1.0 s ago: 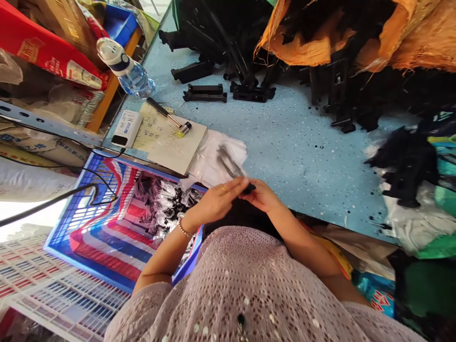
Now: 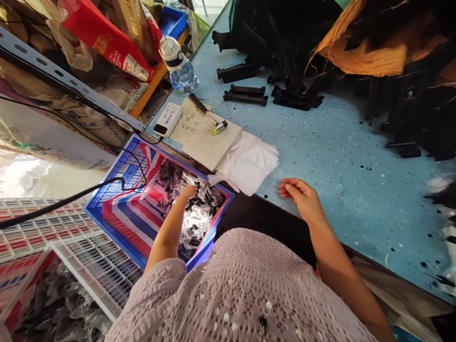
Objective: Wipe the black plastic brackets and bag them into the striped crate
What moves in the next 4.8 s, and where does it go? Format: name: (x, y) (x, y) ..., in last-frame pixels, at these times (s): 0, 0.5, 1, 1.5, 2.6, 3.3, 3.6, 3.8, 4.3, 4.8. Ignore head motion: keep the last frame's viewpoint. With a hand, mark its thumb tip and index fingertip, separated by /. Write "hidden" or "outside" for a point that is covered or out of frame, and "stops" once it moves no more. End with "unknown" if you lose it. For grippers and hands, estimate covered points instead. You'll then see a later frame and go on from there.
black plastic bracket: (246, 95) (246, 95) (318, 138) (349, 172) (455, 200) stops
black plastic bracket: hidden hidden hidden outside outside (421, 159) (361, 180) (402, 190) stops
black plastic bracket: hidden hidden hidden hidden hidden (423, 88) (412, 83) (388, 91) (364, 169) (299, 165)
right hand: (285, 185)/(282, 182) (287, 185)/(282, 182) (341, 171)/(327, 164) (347, 158)/(340, 162) (392, 122)/(369, 128) (303, 187)/(303, 192) (375, 106)/(376, 105) (374, 103)/(375, 106) (351, 152)/(338, 152) (348, 152)/(339, 159)

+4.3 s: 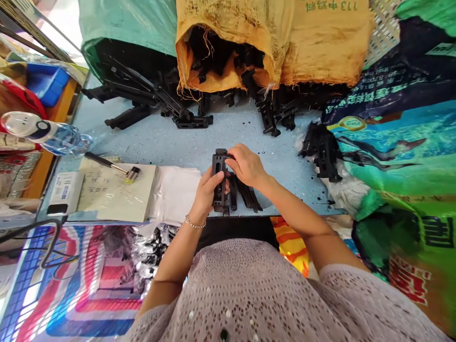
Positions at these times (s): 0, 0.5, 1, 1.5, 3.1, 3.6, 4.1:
black plastic bracket: (248, 195) (248, 195) (248, 195) (248, 195) (248, 195) (248, 195) (258, 185)
black plastic bracket: (232, 195) (232, 195) (232, 195) (232, 195) (232, 195) (232, 195) (247, 191)
black plastic bracket: (222, 179) (205, 182) (230, 199) stops
black plastic bracket: (266, 114) (266, 114) (244, 150) (215, 182) hidden (229, 190) (229, 190)
black plastic bracket: hidden hidden hidden hidden (227, 177) (208, 185) (212, 190)
left hand: (221, 168)/(223, 171) (217, 180)/(201, 165) (217, 172)/(216, 157) (214, 164)/(216, 164) (226, 176)/(226, 164) (203, 171)/(221, 175) (209, 177)/(215, 181)
right hand: (226, 160)/(226, 159) (236, 153)/(238, 158) (256, 151)/(247, 164) (221, 174)/(226, 180) (239, 184)/(233, 176) (217, 182)/(222, 188) (254, 188)/(248, 177)

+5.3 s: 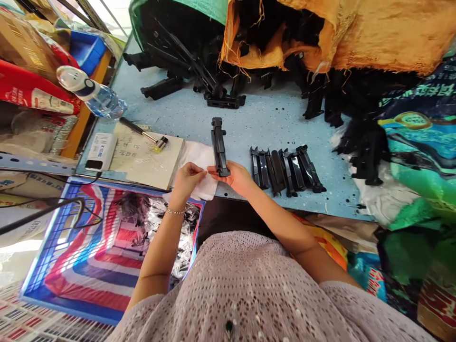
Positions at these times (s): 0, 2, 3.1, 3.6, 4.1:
black plastic bracket: (260, 168) (246, 176) (219, 165) (209, 162) (227, 174)
left hand: (204, 173)/(201, 174) (180, 213)/(177, 212) (197, 181)/(197, 180) (193, 178)/(185, 183) (188, 180)/(195, 167)
right hand: (222, 159)/(220, 166) (255, 183)/(254, 182) (224, 177)/(219, 180) (213, 176)/(210, 178) (229, 189)/(228, 193)

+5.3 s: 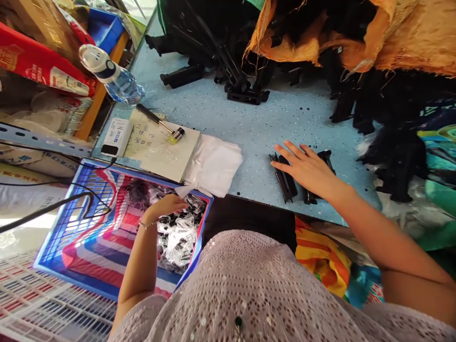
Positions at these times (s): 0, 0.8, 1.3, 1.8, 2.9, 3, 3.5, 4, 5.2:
black plastic bracket: (309, 190) (309, 190) (309, 190) (309, 190) (309, 190) (309, 190) (312, 178) (279, 178) (244, 165)
black plastic bracket: (284, 177) (248, 148) (242, 149) (233, 173) (178, 204) (156, 217) hidden hidden hidden
clear plastic bag: hidden (217, 161) (218, 164) (220, 171) (186, 203) (168, 221) hidden hidden hidden
left hand: (191, 207)/(188, 213) (225, 172)/(225, 174) (214, 170)/(217, 170) (215, 182)/(229, 164) (168, 210)/(170, 200) (152, 215)/(154, 206) (185, 205)/(182, 205) (218, 178)/(217, 183) (201, 175)/(210, 172)
right hand: (290, 167)/(271, 163) (251, 172)/(252, 167) (234, 171)/(235, 162) (240, 184)/(237, 185) (233, 204)/(222, 199) (249, 191)/(241, 188) (316, 188)/(321, 181) (276, 190)/(268, 186) (243, 176)/(239, 175)

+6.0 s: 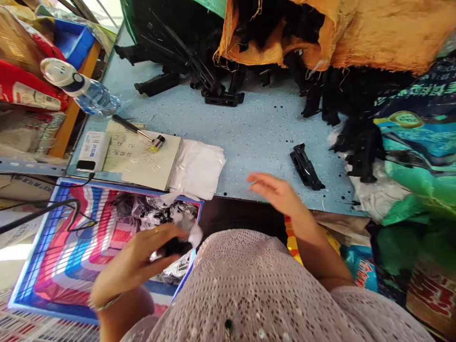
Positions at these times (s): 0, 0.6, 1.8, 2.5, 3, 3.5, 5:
black plastic bracket: (306, 166) (278, 156) (208, 185) (149, 229) hidden hidden hidden
black plastic bracket: hidden hidden (132, 54) (132, 54) (132, 54) (132, 54) (122, 90)
clear plastic bag: hidden (203, 168) (205, 174) (171, 217) hidden hidden hidden
left hand: (178, 248)/(191, 231) (182, 213)/(182, 213) (188, 174)/(194, 154) (165, 227)/(168, 226) (173, 212)/(173, 210) (197, 89)/(190, 74) (158, 91)/(154, 95)
right hand: (255, 186)/(248, 177) (282, 168)/(279, 166) (224, 188)/(220, 193) (239, 177)/(236, 173) (239, 177)/(237, 174) (249, 142)/(247, 138) (278, 146)/(276, 140)

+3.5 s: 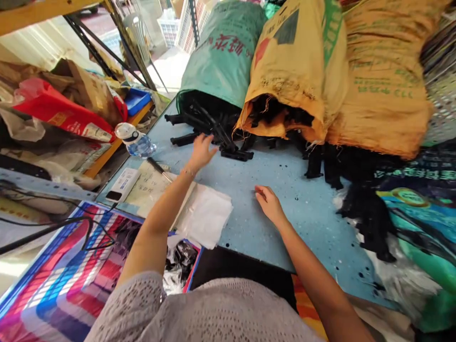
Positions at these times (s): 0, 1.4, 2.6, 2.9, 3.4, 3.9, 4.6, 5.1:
black plastic bracket: (237, 154) (237, 154) (245, 220) (251, 224) (277, 242) stops
black plastic bracket: hidden (279, 184) (279, 184) (274, 181) (247, 220) (240, 217) (248, 214) (248, 214)
black plastic bracket: hidden (291, 174) (291, 174) (291, 174) (291, 174) (291, 174) (263, 219) (232, 211)
black plastic bracket: (175, 119) (160, 143) (208, 156) stops
left hand: (216, 149)/(212, 138) (186, 146)/(183, 147) (245, 213)/(246, 216) (248, 221)/(241, 210) (254, 214)/(253, 205) (241, 206)/(241, 211) (266, 218)/(266, 205) (237, 202)/(235, 202)
right hand: (255, 195)/(253, 191) (282, 205)/(280, 198) (242, 247)/(248, 247) (282, 187)/(278, 183) (261, 217)/(259, 209) (247, 229)/(249, 234) (273, 208)/(270, 210) (249, 215)/(250, 221)

